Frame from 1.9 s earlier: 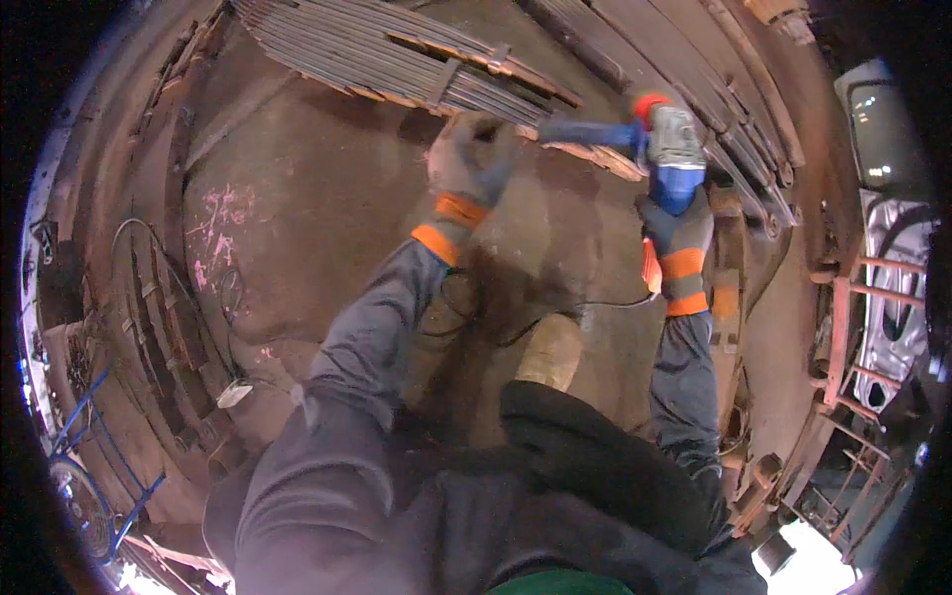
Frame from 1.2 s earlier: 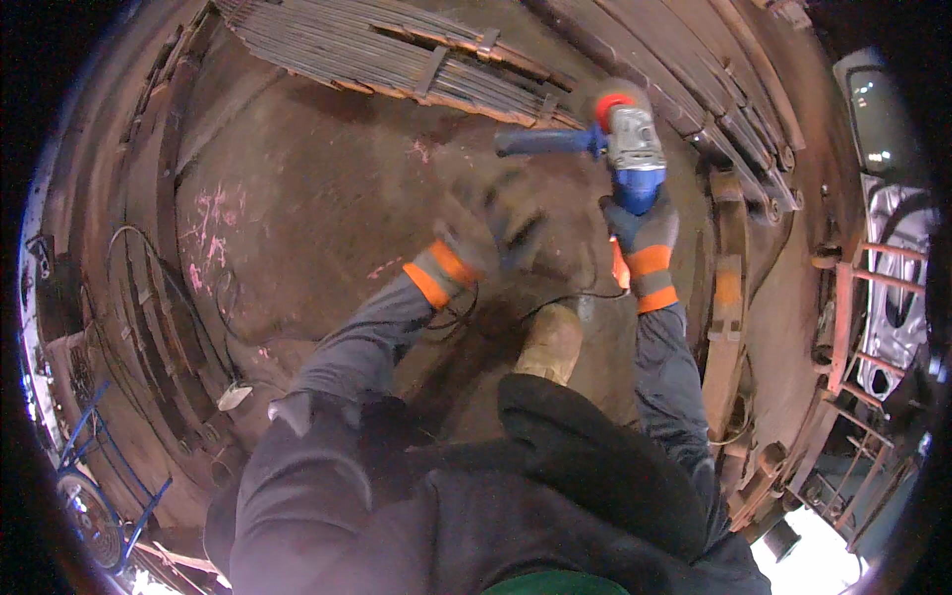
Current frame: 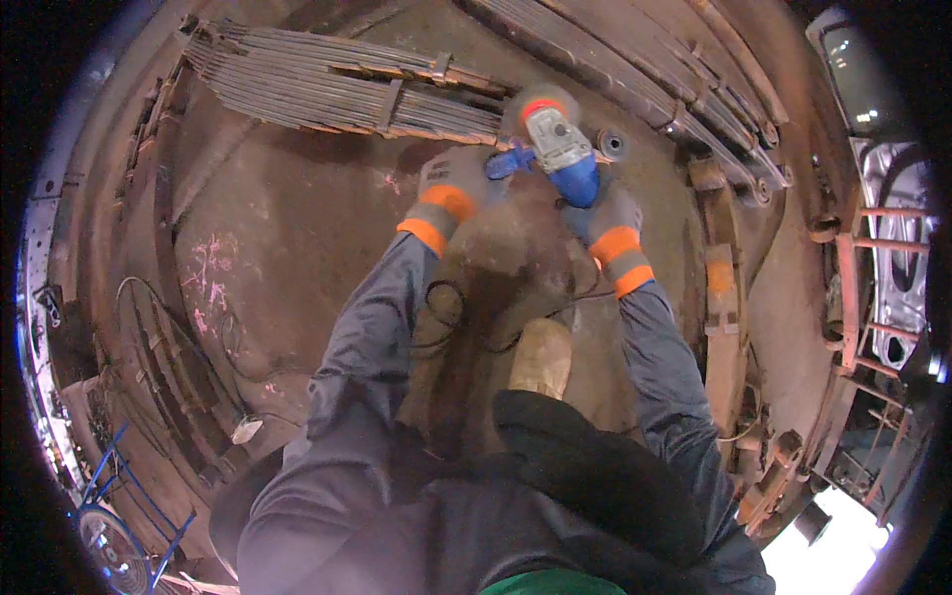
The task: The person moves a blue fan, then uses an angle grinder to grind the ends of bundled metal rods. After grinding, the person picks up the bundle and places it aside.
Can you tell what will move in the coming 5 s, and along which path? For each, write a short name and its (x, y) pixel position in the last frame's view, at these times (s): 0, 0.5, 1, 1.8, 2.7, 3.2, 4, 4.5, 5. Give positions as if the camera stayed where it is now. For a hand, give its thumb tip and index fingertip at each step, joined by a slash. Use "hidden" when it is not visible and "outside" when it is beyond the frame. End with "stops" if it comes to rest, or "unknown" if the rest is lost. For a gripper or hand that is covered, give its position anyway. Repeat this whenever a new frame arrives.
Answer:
blue and silver angle grinder with red wire brush: (565, 159) (475, 162) (499, 169) (562, 147) (547, 153) (523, 173) (556, 158) (560, 129) (560, 132)
left hand: (504, 176)/(493, 163) (421, 189)/(410, 178) (437, 185)/(427, 176) (487, 155)/(469, 143) (484, 156)/(469, 144) (454, 189)/(447, 174) (493, 171)/(477, 159) (509, 162)/(485, 148) (510, 169)/(482, 153)
right hand: (565, 208)/(590, 174) (487, 212)/(505, 196) (492, 216)/(514, 197) (541, 191)/(563, 177) (540, 197)/(568, 177) (515, 230)/(541, 205) (553, 214)/(577, 199) (584, 208)/(598, 203) (582, 187)/(592, 176)

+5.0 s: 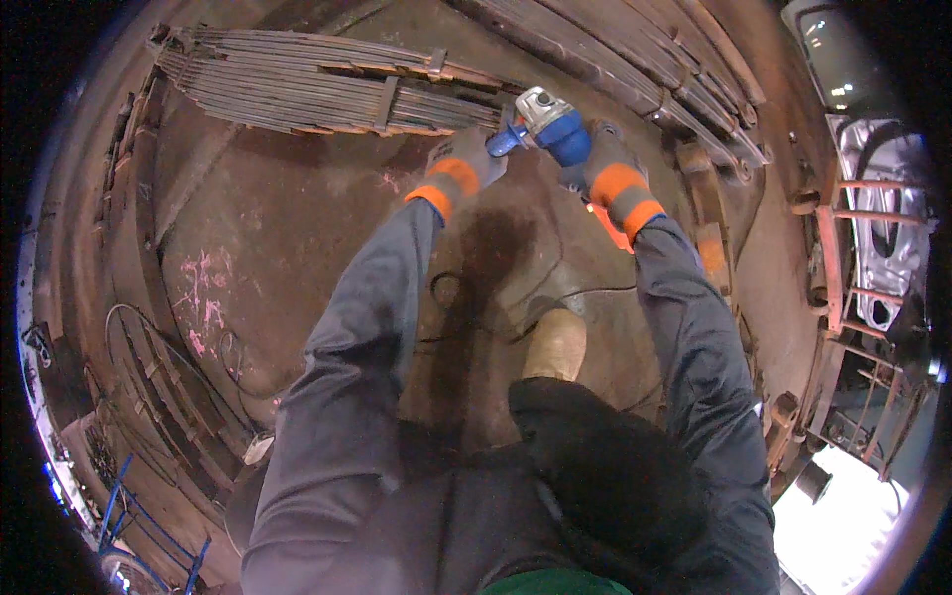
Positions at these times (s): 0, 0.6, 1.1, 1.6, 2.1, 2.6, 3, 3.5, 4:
blue and silver angle grinder with red wire brush: (553, 123) (562, 118) (561, 138) (592, 163) (540, 137) (537, 145) (528, 150) (529, 147) (532, 192)
left hand: (506, 162)/(476, 147) (517, 157)/(504, 150) (513, 162)/(499, 153) (511, 145)/(507, 136) (482, 102)/(480, 94) (487, 112)/(485, 98) (476, 111)/(476, 100) (482, 102)/(481, 93) (498, 145)/(496, 134)
right hand: (578, 176)/(586, 165) (578, 171)/(590, 133) (579, 188)/(596, 156) (564, 212)/(573, 204) (509, 171)/(528, 165) (509, 181)/(537, 171) (493, 175)/(521, 166) (492, 167)/(519, 161) (489, 198)/(505, 197)

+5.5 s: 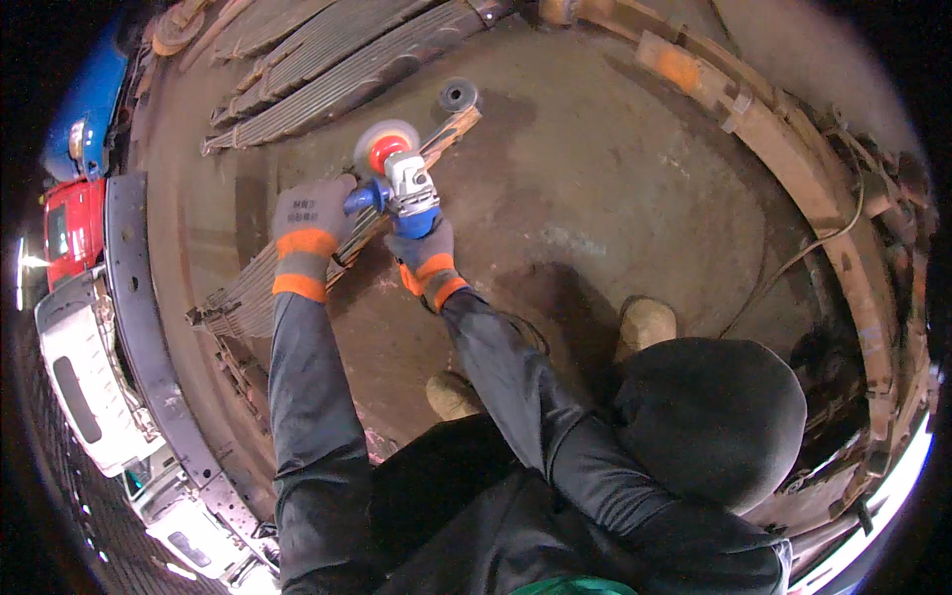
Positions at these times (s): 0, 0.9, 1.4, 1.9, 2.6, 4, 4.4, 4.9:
blue and silver angle grinder with red wire brush: (414, 199) (411, 195) (415, 193) (420, 200) (415, 188) (403, 220) (409, 211) (400, 216)
left hand: (343, 202)/(343, 195) (340, 201)/(340, 195) (340, 194)/(342, 186) (344, 182)/(344, 177) (346, 153)/(340, 159) (330, 206)/(327, 197) (333, 183)/(330, 182) (325, 187)/(324, 187)
right hand: (383, 226)/(404, 208) (381, 230)/(406, 199) (386, 216)/(408, 190) (374, 231)/(405, 212) (349, 225)/(374, 200) (342, 258)/(365, 224) stops

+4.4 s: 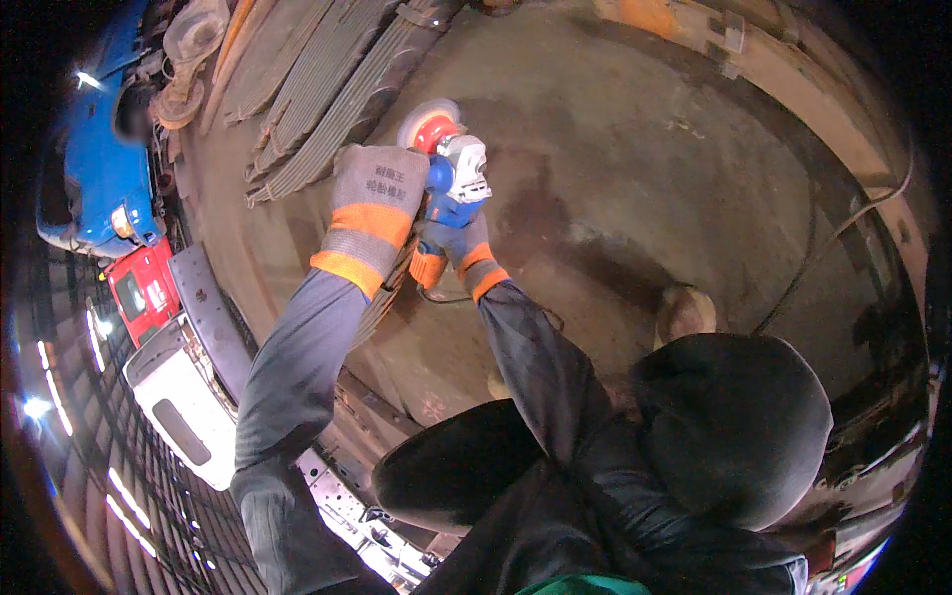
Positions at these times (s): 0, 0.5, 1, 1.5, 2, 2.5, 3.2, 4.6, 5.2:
left hand: (402, 173)/(399, 174) (397, 177)/(396, 178) (401, 194)/(395, 197) (400, 175)/(394, 179) (393, 181)/(388, 179) (393, 191)/(389, 189) (402, 184)/(401, 181) (396, 188)/(394, 187) (391, 186)/(391, 185)
right hand: (417, 223)/(430, 198) (418, 227)/(430, 202) (421, 240)/(433, 217) (411, 227)/(429, 200) (411, 229)/(427, 206) (415, 229)/(430, 204) (420, 227)/(432, 207) (419, 227)/(434, 199) (421, 224)/(434, 198)

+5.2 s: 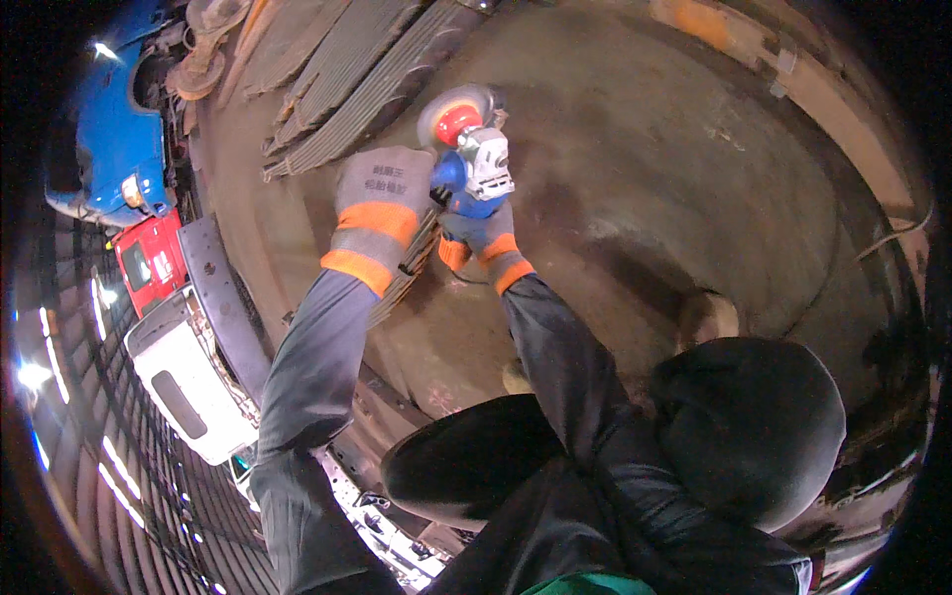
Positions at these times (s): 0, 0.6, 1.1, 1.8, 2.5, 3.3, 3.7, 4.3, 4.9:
blue and silver angle grinder with red wire brush: (483, 176) (456, 208) (471, 189) (483, 179) (483, 137) (475, 129) (467, 113) (453, 114) (479, 114)
left hand: (415, 171)/(414, 170) (395, 220)/(389, 214) (403, 195)/(403, 188) (411, 188)/(412, 184) (419, 173)/(418, 163) (427, 167)/(416, 163) (407, 145)/(398, 142) (410, 153)/(389, 147) (418, 131)/(412, 119)
right hand: (441, 213)/(457, 187) (425, 249)/(429, 231) (439, 228)/(450, 201) (454, 215)/(461, 199) (477, 184)/(491, 154) (474, 177)/(502, 136) (466, 157)/(488, 122) (462, 156)/(479, 128) (470, 158)/(503, 130)

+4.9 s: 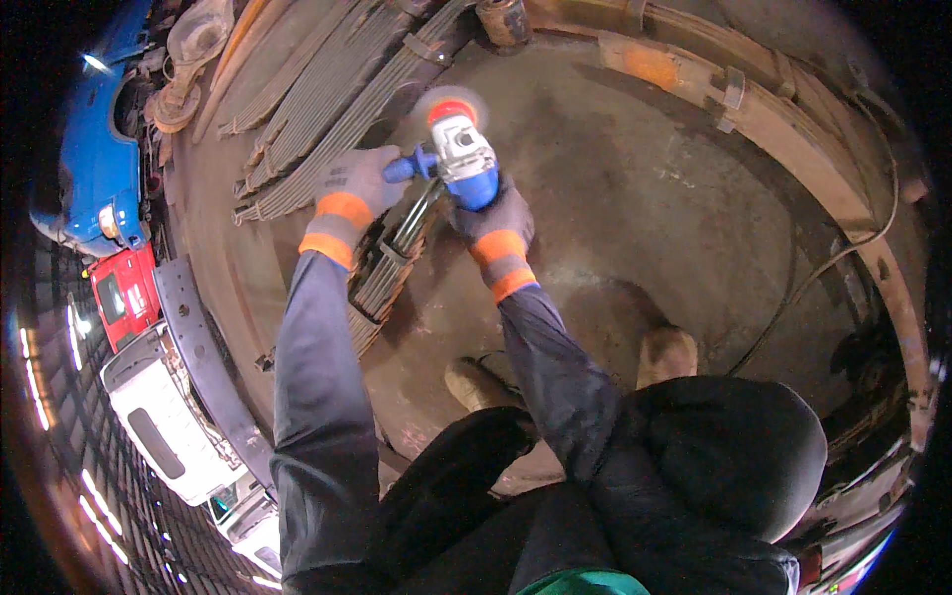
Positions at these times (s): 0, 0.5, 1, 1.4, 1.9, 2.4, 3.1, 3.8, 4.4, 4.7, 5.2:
blue and silver angle grinder with red wire brush: (466, 162) (454, 195) (416, 181) (417, 183) (412, 194) (413, 188) (408, 190) (407, 241) (422, 254) (432, 231) (447, 150)
left hand: (403, 180)/(395, 166) (391, 223)/(377, 215) (372, 213)/(355, 208) (380, 218)/(360, 208) (378, 228)/(357, 223) (377, 222)/(359, 211) (375, 226)/(355, 216) (388, 287)/(370, 278) (404, 292)/(386, 271) (403, 275)/(387, 266) (410, 186)/(393, 177)
right hand: (457, 210)/(489, 178) (450, 240)/(480, 209) (432, 226)/(448, 189) (431, 229)/(451, 192) (426, 238)/(446, 198) (428, 232)/(445, 196) (423, 234)/(445, 199) (434, 269)/(429, 221) (445, 279)/(443, 230) (443, 262)/(459, 215) (452, 202)/(476, 158)

